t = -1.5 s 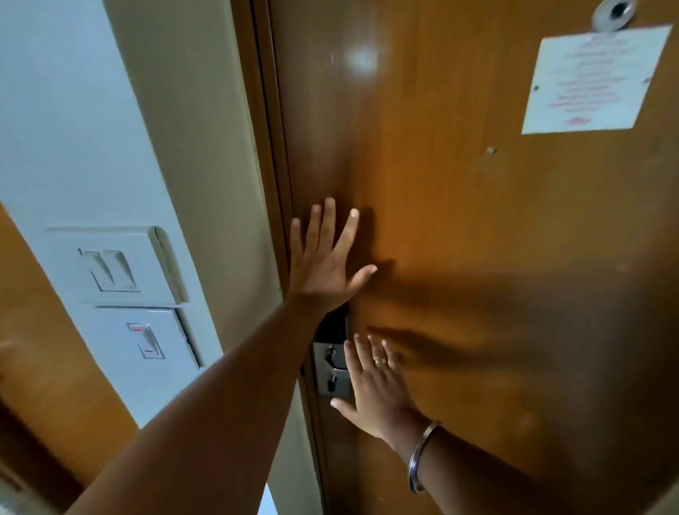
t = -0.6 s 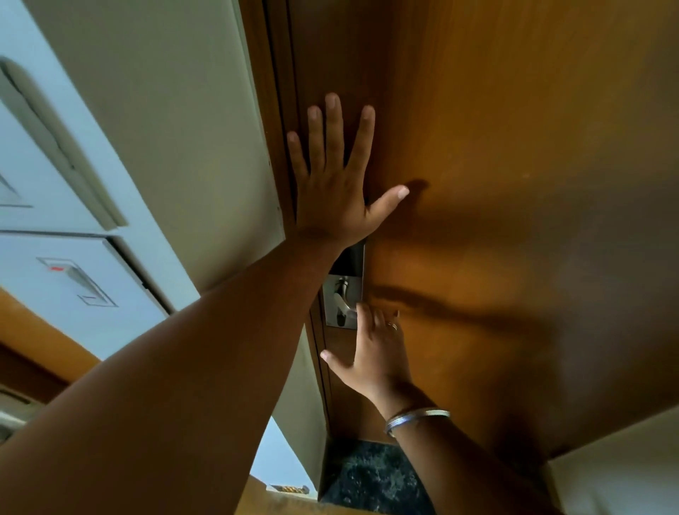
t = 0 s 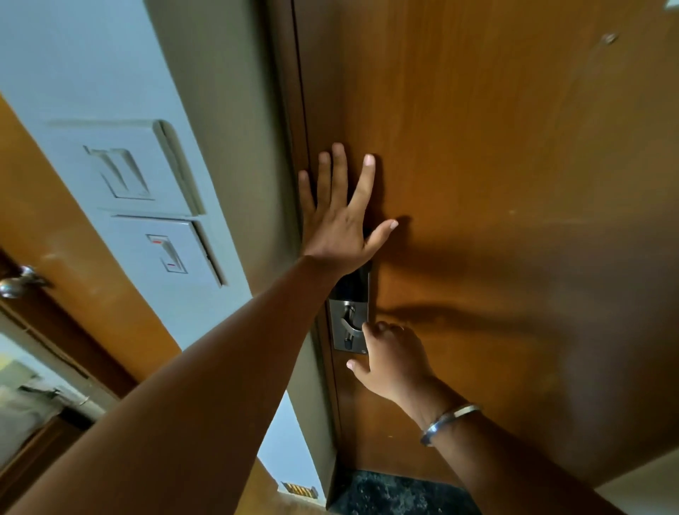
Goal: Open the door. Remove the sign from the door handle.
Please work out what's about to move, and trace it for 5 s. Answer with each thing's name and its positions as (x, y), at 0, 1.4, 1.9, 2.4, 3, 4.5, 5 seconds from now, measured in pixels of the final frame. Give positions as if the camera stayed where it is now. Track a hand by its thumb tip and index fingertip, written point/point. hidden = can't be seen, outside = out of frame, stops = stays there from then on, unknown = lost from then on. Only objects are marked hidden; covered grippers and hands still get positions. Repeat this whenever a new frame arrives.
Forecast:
brown wooden door: (499, 234) outside hidden hidden hidden outside (579, 427)
white do-not-disturb hanger sign: hidden hidden outside outside outside outside (128, 495)
left hand: (394, 217)/(361, 153) outside/(361, 403) outside outside outside (405, 492)/(383, 482) (256, 395)/(251, 390)

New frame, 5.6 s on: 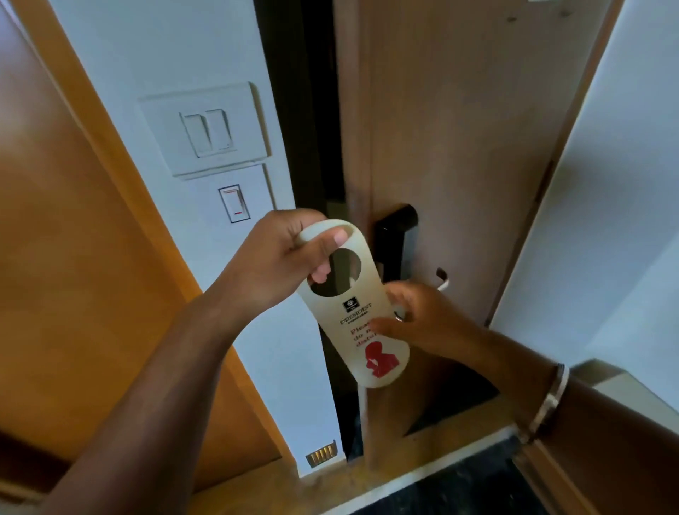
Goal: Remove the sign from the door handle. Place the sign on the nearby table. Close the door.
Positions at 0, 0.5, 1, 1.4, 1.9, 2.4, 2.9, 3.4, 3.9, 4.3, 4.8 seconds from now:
brown wooden door: (456, 181) (456, 181) (456, 181) (456, 181) (456, 181) (456, 181) (456, 181) (495, 21) (458, 28) (439, 40) (434, 50)
white do-not-disturb hanger sign: (354, 308) (545, 297) (653, 349) (650, 419) (644, 461) hidden hidden hidden hidden hidden hidden
left hand: (343, 227)/(330, 262) (494, 266)/(488, 267) (588, 327)/(582, 319) (603, 394)/(593, 386) (589, 431)/(577, 416) (555, 348)/(546, 317) (428, 240)/(414, 193) (379, 134)/(350, 65) (365, 132)/(337, 65) (345, 128)/(323, 59) (342, 124)/(310, 66)
right hand: (366, 322)/(364, 297) (528, 319)/(540, 331) (655, 389)/(673, 410) outside outside (607, 394)/(602, 359) (452, 255)/(447, 203) (393, 144)/(407, 74) (374, 130)/(395, 68) (364, 133)/(376, 71) (360, 133)/(372, 68)

